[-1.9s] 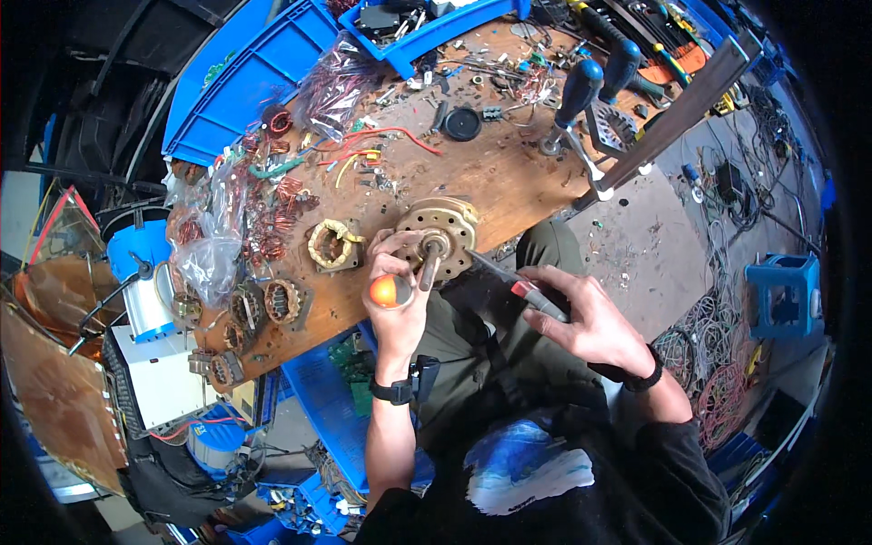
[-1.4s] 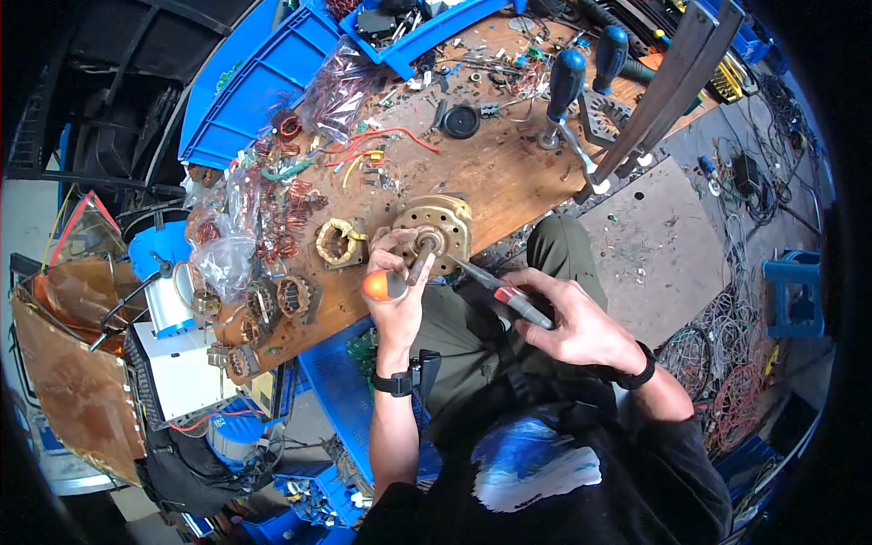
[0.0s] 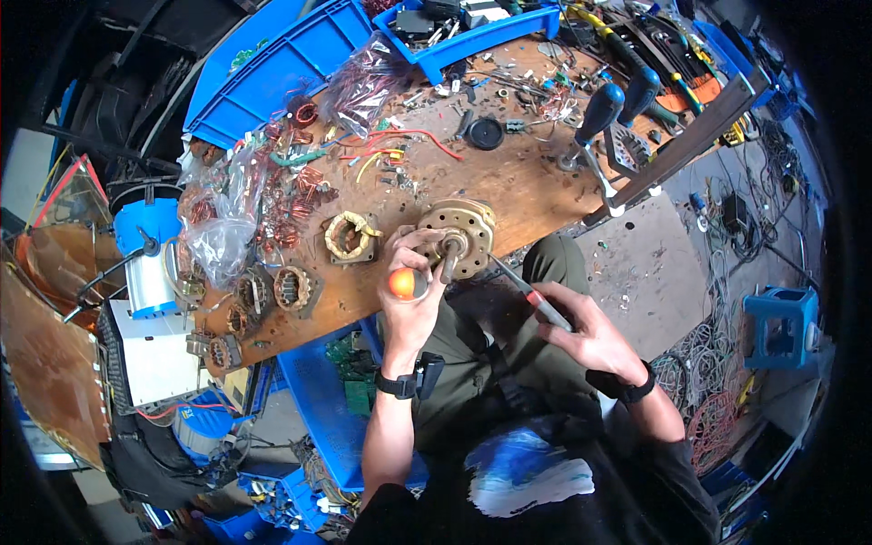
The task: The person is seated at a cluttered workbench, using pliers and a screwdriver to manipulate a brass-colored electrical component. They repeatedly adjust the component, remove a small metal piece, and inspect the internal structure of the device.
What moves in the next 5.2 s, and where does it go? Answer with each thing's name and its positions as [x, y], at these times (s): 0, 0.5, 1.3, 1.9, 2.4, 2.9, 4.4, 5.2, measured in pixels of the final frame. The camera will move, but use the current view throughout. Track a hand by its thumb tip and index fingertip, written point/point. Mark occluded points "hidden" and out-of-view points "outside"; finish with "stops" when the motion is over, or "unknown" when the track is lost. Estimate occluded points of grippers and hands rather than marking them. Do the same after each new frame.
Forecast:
orange and gray screwdriver: [406, 282] [411, 284] [295, 257] [325, 212] [349, 162] [336, 280] [370, 379] [405, 399]
red and gray needle-nose pliers: [533, 297] [583, 306] [562, 303] [571, 311] [568, 300] [520, 236] [513, 231] [518, 229]
left hand: [449, 264]/[426, 268] [452, 262]/[428, 276] [177, 273]/[294, 243] [207, 166]/[309, 192] [261, 79]/[339, 132] [232, 328]/[342, 277] [351, 465]/[386, 362] [420, 475]/[424, 369]
right hand: [544, 330]/[531, 297] [582, 337]/[575, 314] [555, 331]/[553, 310] [565, 338]/[562, 317] [556, 331]/[556, 312] [486, 270]/[507, 224] [466, 269]/[501, 214] [474, 261]/[505, 213]

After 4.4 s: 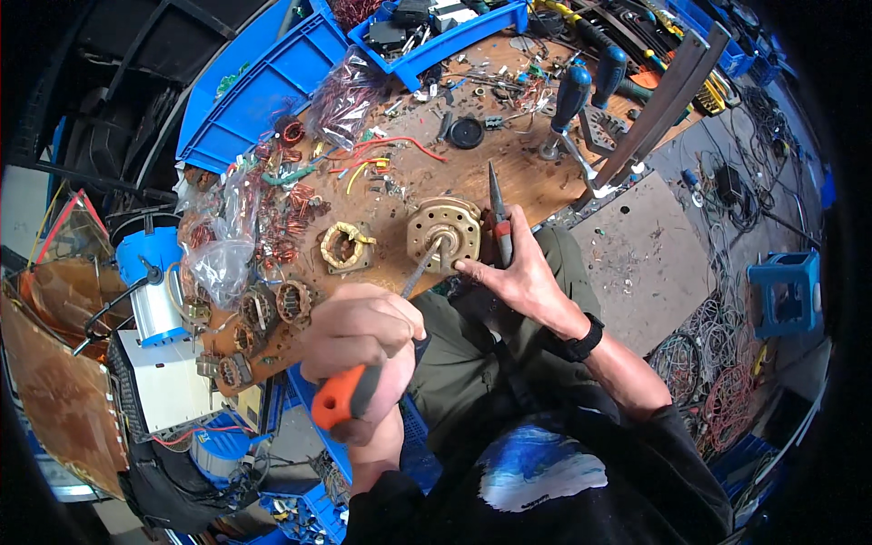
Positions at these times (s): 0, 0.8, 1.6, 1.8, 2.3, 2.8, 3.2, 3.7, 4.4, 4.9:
orange and gray screwdriver: [365, 373] [402, 392] [399, 383] [400, 382] [300, 388] [297, 391] [332, 420] [351, 413] [366, 407] hidden
red and gray needle-nose pliers: [501, 225] [506, 221] [485, 173] stops
small metal ring piece: hidden hidden hidden hidden [472, 213] [551, 244] [633, 257] [677, 267] [761, 290] hidden
left hand: [352, 457]/[381, 357] [423, 465]/[420, 362] [411, 457]/[425, 347] [408, 452]/[422, 343] [249, 439]/[287, 379] [247, 430]/[283, 377] [337, 426]/[336, 391] [369, 410]/[362, 414] [382, 396]/[375, 397] [430, 352]/[424, 356]
right hand: [459, 266]/[488, 209] [465, 257]/[491, 207] [482, 230]/[467, 214] [475, 237]/[461, 219] [473, 221]/[482, 216] [558, 250]/[554, 253] [637, 268]/[642, 262] [622, 514]/[619, 466] [768, 309]/[766, 298] [710, 262]/[709, 256]

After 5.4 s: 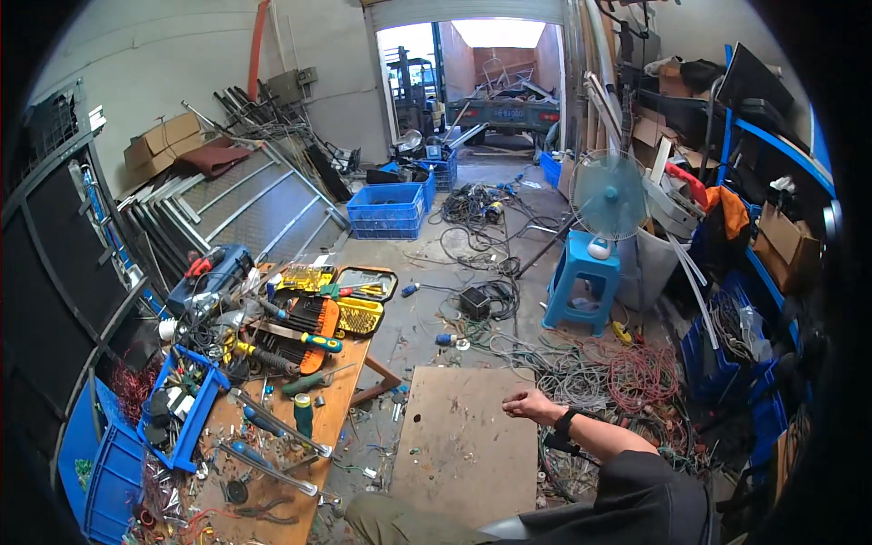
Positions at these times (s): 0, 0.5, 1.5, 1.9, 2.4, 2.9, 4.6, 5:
orange and gray screwdriver: hidden hidden hidden hidden outside [327, 526] [249, 499] [249, 499]
right hand: [505, 406]/[505, 405] [508, 472]/[508, 472] [489, 479]/[490, 478] [419, 466]/[410, 458] outside outside/[342, 532] outside outside

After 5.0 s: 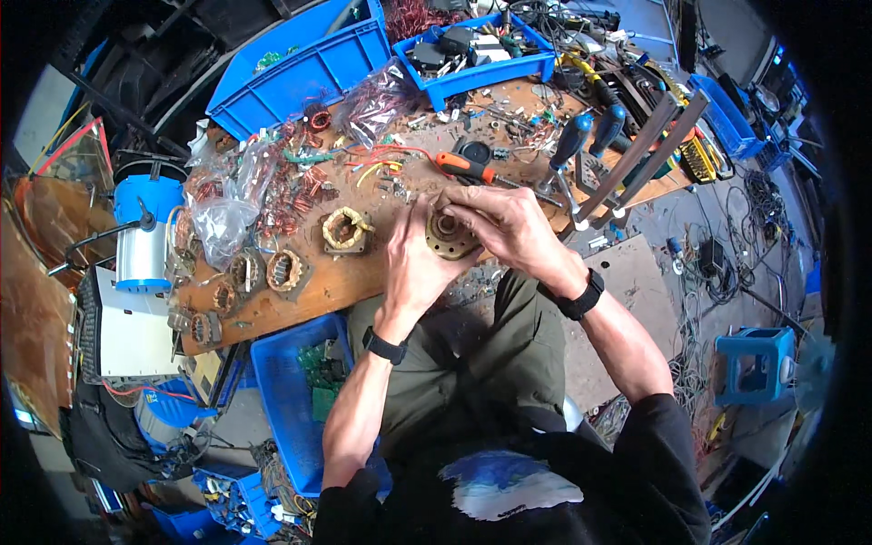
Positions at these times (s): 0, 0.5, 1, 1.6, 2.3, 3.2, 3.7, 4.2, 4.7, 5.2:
brass-colored electric motor: [451, 229] [438, 258] [465, 301] [483, 325] [480, 323] [497, 338] [505, 344] [476, 333] [476, 328] [483, 332]
left hand: [476, 249]/[430, 195] [470, 282]/[426, 233] [485, 321]/[455, 270] [445, 320]/[451, 300] [498, 359]/[457, 274] [523, 372]/[477, 292] [530, 377]/[497, 297] [455, 319]/[457, 287] [432, 299]/[460, 290] [475, 321]/[473, 290]
right hand: [455, 218]/[447, 197] [485, 300]/[474, 235] [508, 296]/[461, 281] [520, 303]/[464, 297] [508, 320]/[499, 288] [538, 349]/[509, 296] [537, 314]/[493, 304] [502, 332]/[489, 305] [490, 331]/[486, 311] [499, 331]/[504, 310]

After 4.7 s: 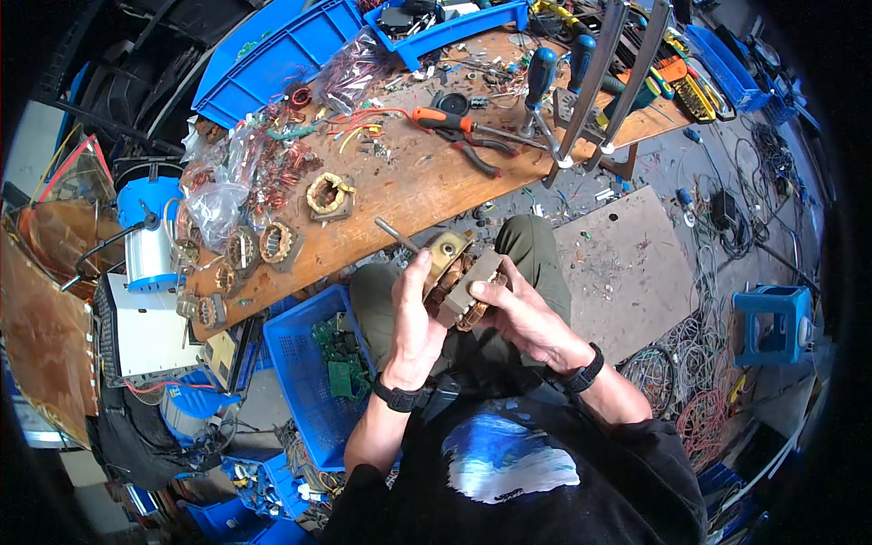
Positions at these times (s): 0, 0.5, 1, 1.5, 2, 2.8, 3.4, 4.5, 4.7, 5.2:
brass-colored electric motor: [456, 278] [467, 283] [479, 284] [484, 282] [475, 254] [492, 270] [503, 276] [489, 289] [494, 290] [499, 288]
left hand: [412, 253]/[444, 243] [457, 271]/[458, 241] [456, 270]/[457, 240] [434, 268]/[461, 244] [441, 279]/[450, 228] [513, 306]/[451, 233] [525, 312]/[474, 249] [450, 330]/[459, 260] [445, 333]/[458, 259] [447, 322]/[475, 264]
right hand: [472, 279]/[474, 262] [484, 280]/[498, 262] [469, 317]/[501, 265] [470, 321]/[510, 239] [481, 297]/[517, 191] [532, 233]/[502, 231] [540, 244]/[509, 239] [479, 344]/[507, 245] [490, 347]/[523, 246] [499, 345]/[528, 236]

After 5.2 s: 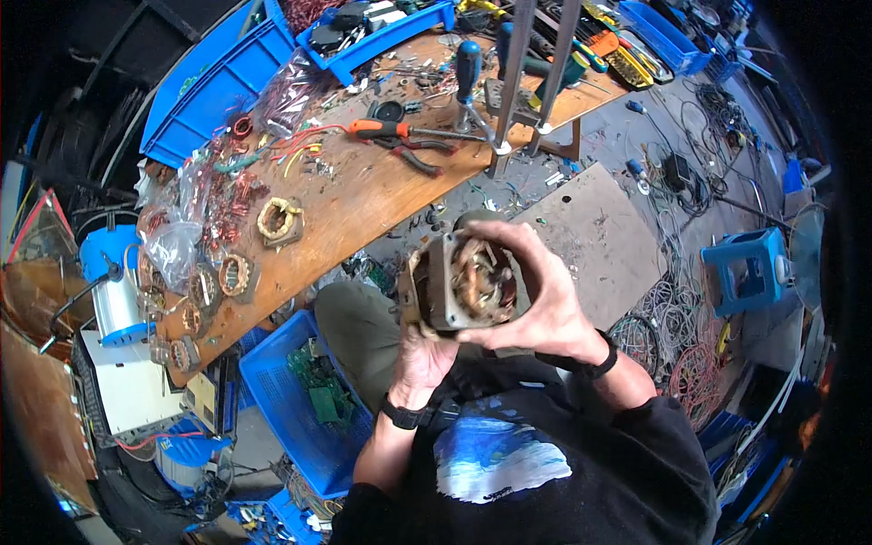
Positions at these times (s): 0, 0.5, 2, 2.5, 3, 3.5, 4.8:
brass-colored electric motor: [456, 282] [467, 276] [349, 164] [355, 161] [357, 157] [380, 167] [436, 313]
left hand: [411, 324]/[431, 264] [449, 341]/[421, 255] [382, 199]/[328, 139] [388, 200]/[331, 137] [390, 199]/[340, 138] [418, 210]/[346, 151] [398, 340]/[421, 284]
right hand: [466, 337]/[476, 225] [482, 327]/[490, 204] [355, 198]/[323, 132] [359, 198]/[338, 122] [347, 194]/[327, 114] [370, 201]/[373, 116] [437, 370]/[439, 262]

